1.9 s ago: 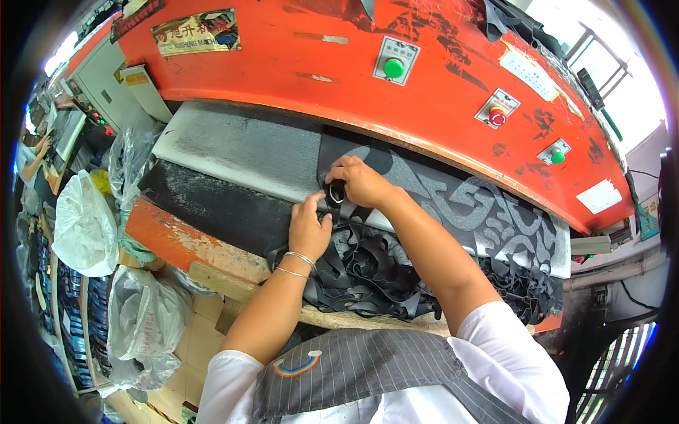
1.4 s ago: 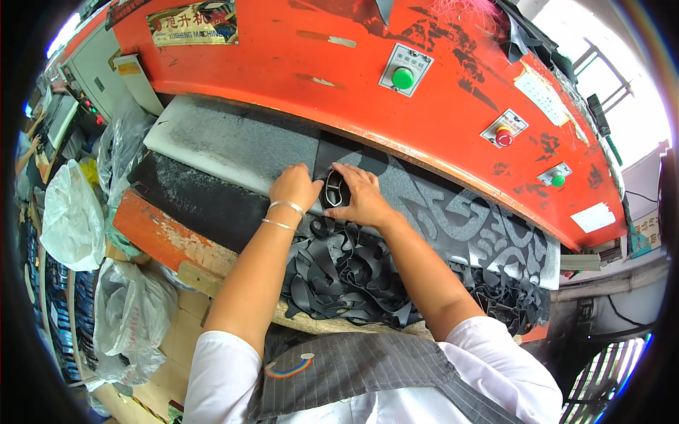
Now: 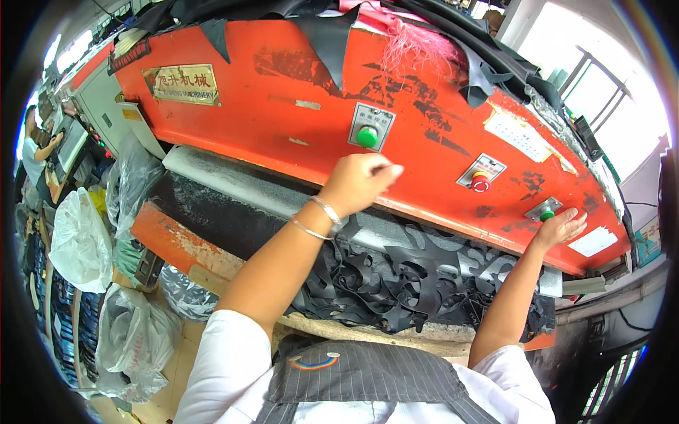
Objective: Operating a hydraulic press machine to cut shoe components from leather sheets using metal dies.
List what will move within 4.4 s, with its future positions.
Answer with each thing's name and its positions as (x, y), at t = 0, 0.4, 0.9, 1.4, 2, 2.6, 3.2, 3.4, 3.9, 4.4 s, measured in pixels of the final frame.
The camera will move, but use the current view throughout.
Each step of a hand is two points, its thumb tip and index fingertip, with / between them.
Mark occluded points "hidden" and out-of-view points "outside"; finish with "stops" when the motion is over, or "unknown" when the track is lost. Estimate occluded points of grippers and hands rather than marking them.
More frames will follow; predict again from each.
small metal cutting die: hidden hidden hidden hidden (373, 250) (352, 227) (397, 188) (397, 188) hidden hidden
left hand: (397, 169)/(390, 177) (396, 220)/(378, 229) (370, 304)/(362, 306) (365, 265)/(358, 251) (307, 276)/(302, 267) (343, 243)/(340, 226) (370, 161)/(363, 162) (381, 128)/(367, 136) (316, 322)/(310, 322) (314, 303)/(300, 303)
right hand: (571, 207)/(582, 210) (582, 213)/(588, 219) (403, 204)/(404, 188) (372, 224)/(358, 211) (372, 237)/(383, 226) (350, 216)/(366, 204) (545, 192)/(555, 191) (547, 178)/(562, 184) (422, 201)/(431, 191) (340, 168)/(359, 166)

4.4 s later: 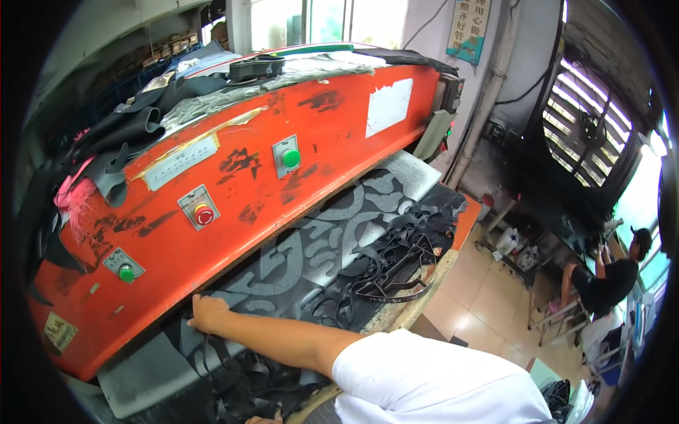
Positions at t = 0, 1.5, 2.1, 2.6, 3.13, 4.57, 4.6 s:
small metal cutting die: hidden (383, 165) (379, 166) (395, 163) hidden (368, 180) (367, 189)
left hand: (276, 418)/(273, 423) (282, 401)/(251, 392) (287, 405)/(261, 401) (208, 337)/(184, 334) (231, 311)/(226, 309) (385, 348)/(385, 357) (385, 348)/(385, 357)
right hand: (191, 320)/(200, 301) (380, 174)/(375, 163) (381, 178)/(375, 162) (363, 180)/(363, 161) (325, 180)/(330, 169) (365, 170)/(363, 166) (359, 180)/(358, 176)

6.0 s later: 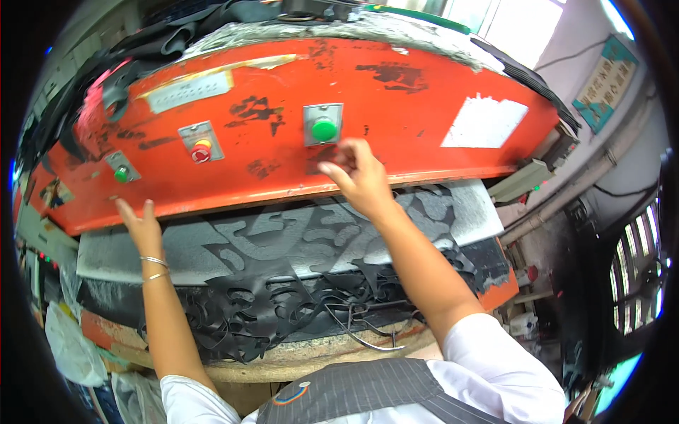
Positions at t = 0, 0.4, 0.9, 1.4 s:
small metal cutting die: hidden hidden (385, 245) (399, 214)
left hand: (145, 201)/(123, 198) (204, 277)/(198, 264) (328, 365)/(325, 362) (340, 370)/(331, 374)
right hand: (323, 169)/(341, 150) (326, 227)/(338, 212) (377, 244)/(382, 229) (401, 222)/(399, 197)

